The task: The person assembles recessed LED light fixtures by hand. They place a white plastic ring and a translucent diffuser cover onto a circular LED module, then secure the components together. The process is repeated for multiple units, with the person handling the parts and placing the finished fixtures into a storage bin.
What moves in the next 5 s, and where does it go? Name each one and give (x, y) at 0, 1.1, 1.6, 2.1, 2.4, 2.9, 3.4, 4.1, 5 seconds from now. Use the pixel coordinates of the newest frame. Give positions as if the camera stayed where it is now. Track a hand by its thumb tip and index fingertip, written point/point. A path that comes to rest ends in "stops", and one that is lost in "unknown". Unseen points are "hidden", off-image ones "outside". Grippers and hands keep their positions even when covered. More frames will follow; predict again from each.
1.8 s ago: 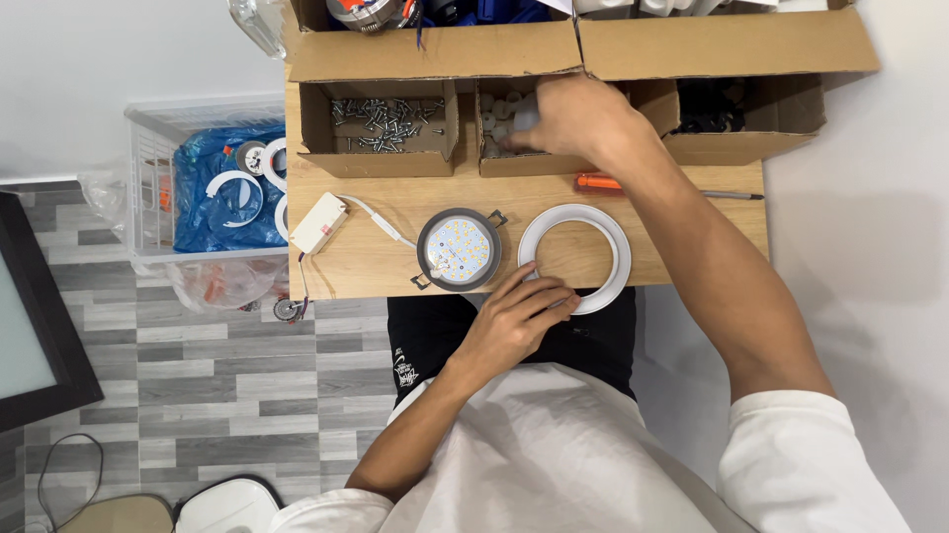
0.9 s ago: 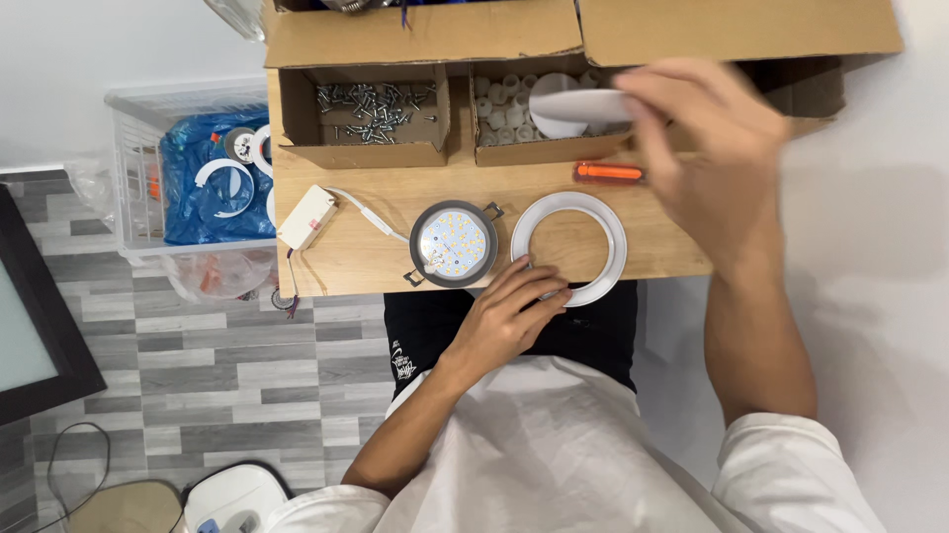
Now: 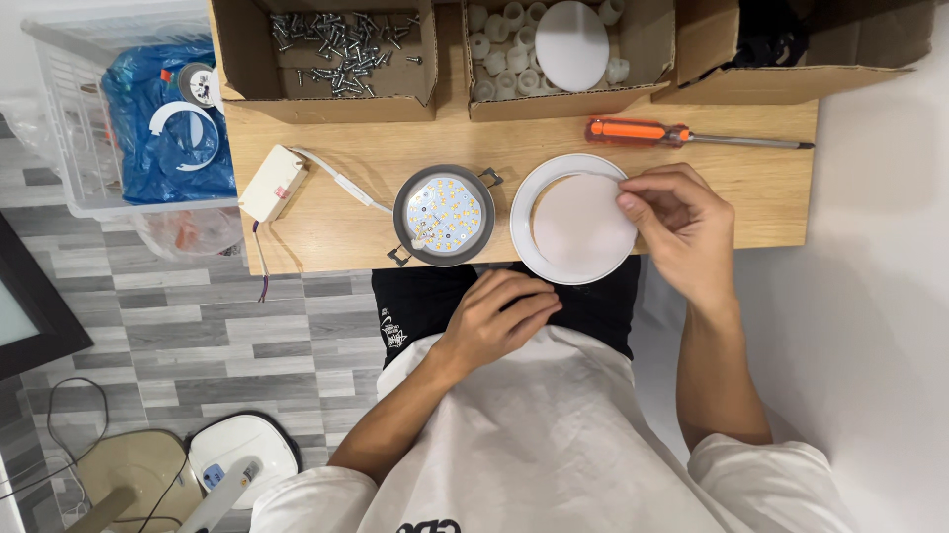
large translucent diffuser disc: (583, 222) (577, 218) (572, 217) (567, 216) (566, 215) (565, 215) (551, 218) stops
gray LED module with wired white driver: (443, 215) (443, 215) (443, 215) (443, 215) (443, 215) (443, 215) (443, 215) (431, 251) (541, 407)
left hand: (556, 309)/(561, 308) (555, 303)/(561, 301) (555, 302)/(562, 300) (556, 303)/(562, 301) (556, 303)/(562, 300) (558, 319)/(562, 314) (450, 272)/(420, 252) (427, 297)/(407, 294) (506, 472)/(472, 423)
right hand: (627, 201)/(628, 189) (622, 198)/(625, 186) (613, 199)/(617, 189) (597, 213)/(609, 200) (579, 250)/(599, 199) (576, 240)/(589, 205) (583, 229)/(593, 208) (517, 261)/(514, 230) (607, 440)/(622, 378)

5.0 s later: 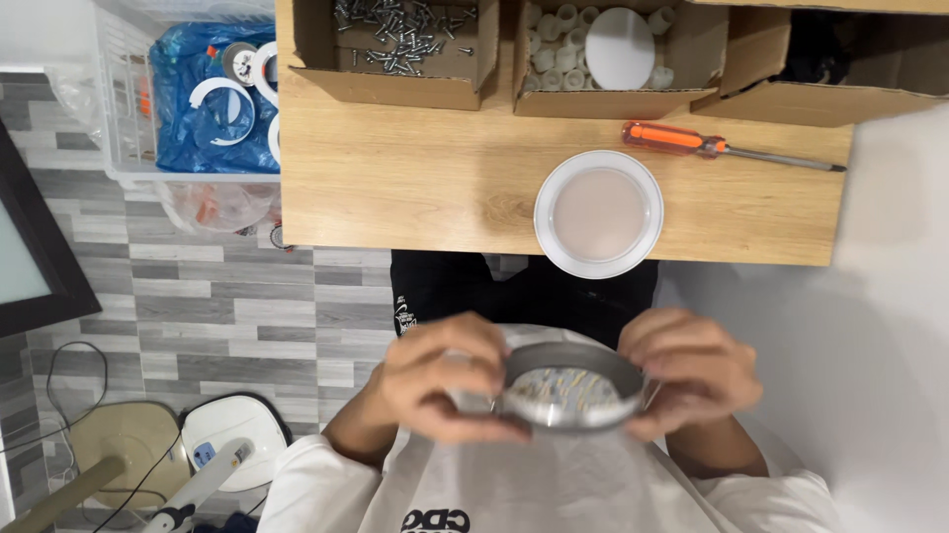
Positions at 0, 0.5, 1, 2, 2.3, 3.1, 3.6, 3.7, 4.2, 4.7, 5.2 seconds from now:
large white plastic ring: (598, 213) (598, 213) (598, 213) (598, 213) (598, 213) (598, 213) (598, 213) (598, 213) (605, 211) (623, 215) (645, 282)
gray LED module with wired white driver: (566, 388) (620, 232) (613, 215) (608, 218) (608, 217) (606, 217) (606, 216) (606, 215) (612, 216) (615, 221) (605, 277)
left hand: (527, 449)/(499, 395) (591, 270)/(586, 208) (589, 242)/(589, 187) (586, 234)/(586, 193) (584, 233)/(586, 196) (584, 231)/(585, 196) (584, 231)/(583, 193) (583, 230)/(582, 194) (636, 272)/(660, 183) (646, 273)/(664, 197) (656, 341)/(659, 244)
right hand: (625, 431)/(645, 372) (673, 248)/(690, 210) (634, 230)/(661, 184) (635, 227)/(649, 196) (633, 226)/(647, 195) (631, 226)/(644, 197) (629, 227)/(645, 196) (629, 226)/(645, 196) (626, 226)/(644, 204) (648, 265)/(690, 194) (571, 377)/(703, 231)

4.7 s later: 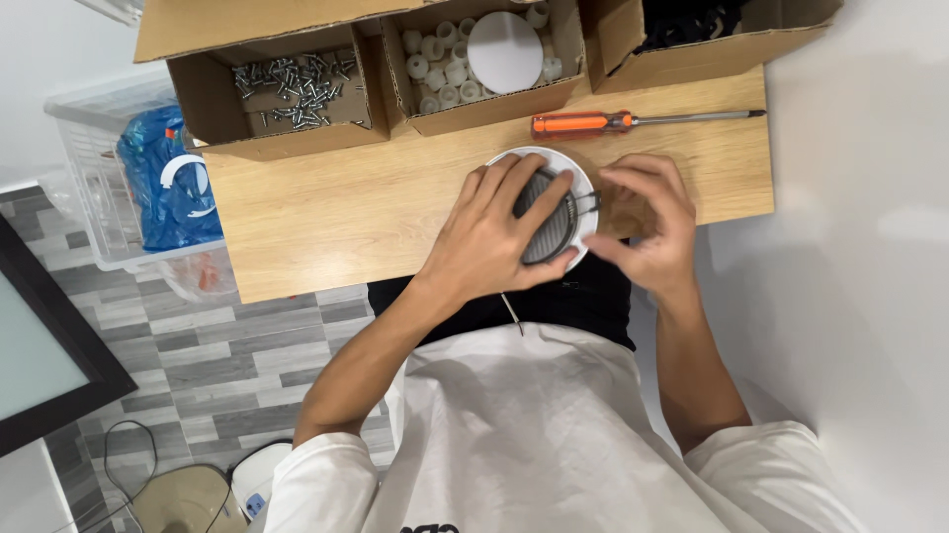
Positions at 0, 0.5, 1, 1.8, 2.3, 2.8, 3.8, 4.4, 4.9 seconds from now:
large white plastic ring: (540, 209) (552, 276) (546, 282) (531, 300) (554, 297) (550, 284) (544, 272) (528, 272) (524, 281)
gray LED module with wired white driver: (540, 215) (521, 277) (516, 285) (509, 296) (533, 298) (534, 285) (536, 276) (520, 276) (511, 286)
left hand: (579, 260)/(573, 184) (575, 332)/(553, 238) (537, 338)/(542, 242) (510, 329)/(524, 247) (549, 340)/(545, 250) (569, 338)/(552, 242) (579, 342)/(555, 239) (543, 336)/(516, 255) (543, 343)/(516, 260)
right hand: (574, 253)/(601, 174) (518, 380)/(588, 217) (518, 380)/(583, 214) (531, 390)/(544, 223) (570, 354)/(565, 199) (597, 320)/(553, 195) (618, 238)/(513, 183) (598, 224)/(503, 202) (593, 246)/(508, 209)

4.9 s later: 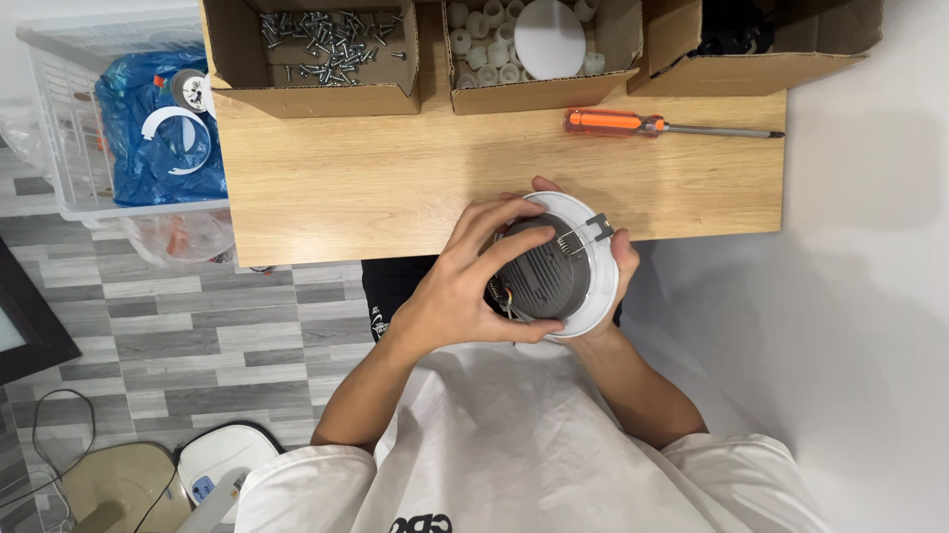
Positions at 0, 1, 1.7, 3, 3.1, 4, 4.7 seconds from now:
large white plastic ring: (556, 265) (332, 304) outside (127, 178) (129, 178) stops
large translucent diffuser disc: hidden hidden outside (129, 178) stops
gray LED module with wired white driver: (540, 269) (330, 285) hidden hidden hidden hidden hidden
assembled white recessed light: hidden (253, 163) (253, 163) (253, 163) (253, 163) (261, 155) (99, 105)
left hand: (566, 330)/(553, 242) (317, 367)/(324, 283) outside (153, 180)/(168, 180) (146, 170)/(167, 181) (241, 142)/(234, 144) (100, 117)/(110, 129)
right hand: (626, 238)/(542, 193) (453, 294)/(415, 225) (425, 249)/(424, 202) (425, 237)/(427, 208) stops

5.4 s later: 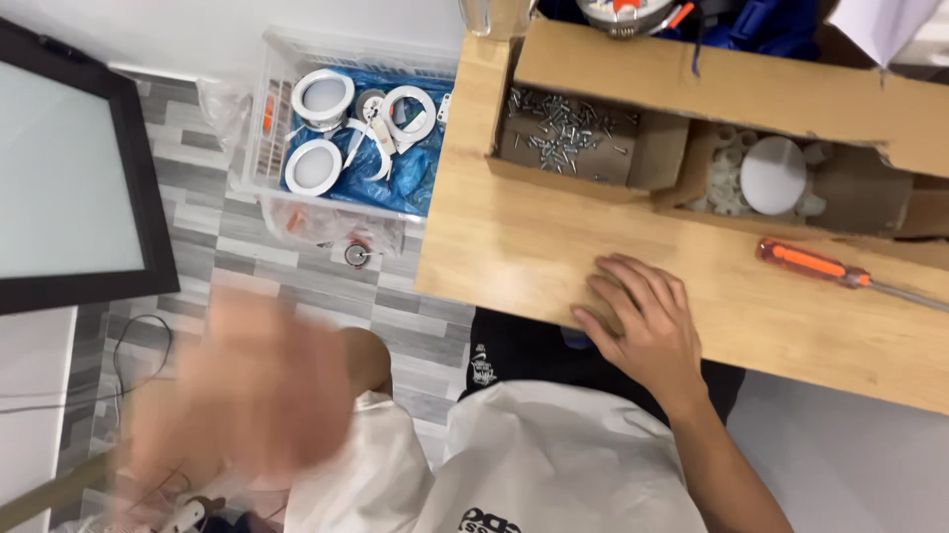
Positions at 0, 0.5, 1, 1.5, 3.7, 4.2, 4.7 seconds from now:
small LED module with orange clips: (630, 13) (630, 13) (630, 13) (630, 13) (562, 280) (561, 263) (556, 251)

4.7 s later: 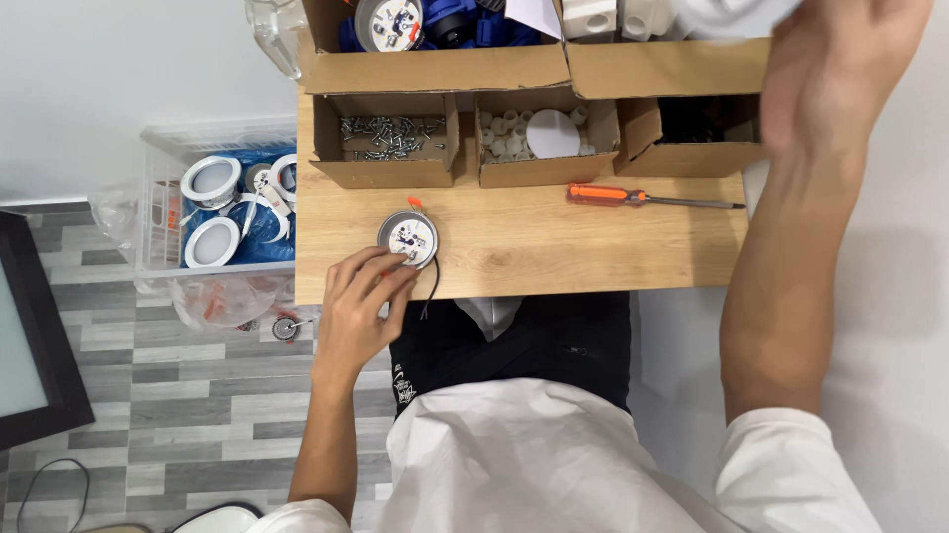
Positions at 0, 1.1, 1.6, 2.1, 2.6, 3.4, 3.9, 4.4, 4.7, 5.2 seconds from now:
small white plastic ring: (733, 15) (532, 254) (527, 264) stops
small translucent diffuser disc: (552, 135) (552, 135) (554, 132) (556, 128) (558, 124) (528, 264) stops
left hand: (410, 286)/(418, 281) (529, 303)/(542, 295) (519, 311)/(534, 304) (516, 311)/(531, 307) (518, 314)/(528, 306) (551, 298)/(524, 253) (545, 297)/(511, 243) (539, 297)/(504, 239) (543, 299)/(510, 243) (543, 301)/(538, 285)
right hand: outside (568, 194)/(565, 160) (495, 123)/(511, 153) (525, 129)/(557, 143) (585, 121)/(571, 118) (549, 271)/(553, 249) (563, 258)/(565, 240) (579, 252)/(576, 238) stops

